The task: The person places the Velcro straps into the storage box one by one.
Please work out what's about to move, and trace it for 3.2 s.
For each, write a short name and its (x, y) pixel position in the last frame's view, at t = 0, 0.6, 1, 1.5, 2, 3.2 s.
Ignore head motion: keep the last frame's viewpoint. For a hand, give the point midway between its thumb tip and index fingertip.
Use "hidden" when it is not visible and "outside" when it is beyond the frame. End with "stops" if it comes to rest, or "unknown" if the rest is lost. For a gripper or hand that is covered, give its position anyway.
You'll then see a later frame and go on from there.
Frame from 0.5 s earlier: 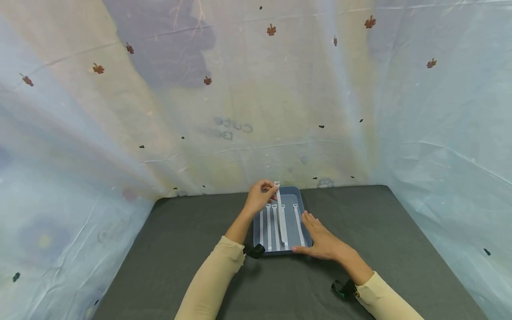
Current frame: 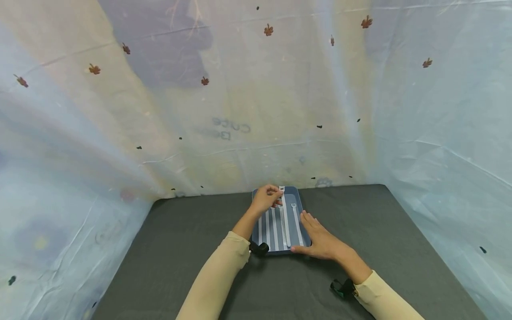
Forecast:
left hand: (279, 193) (282, 197) (283, 200) (283, 204) (283, 206) (275, 202)

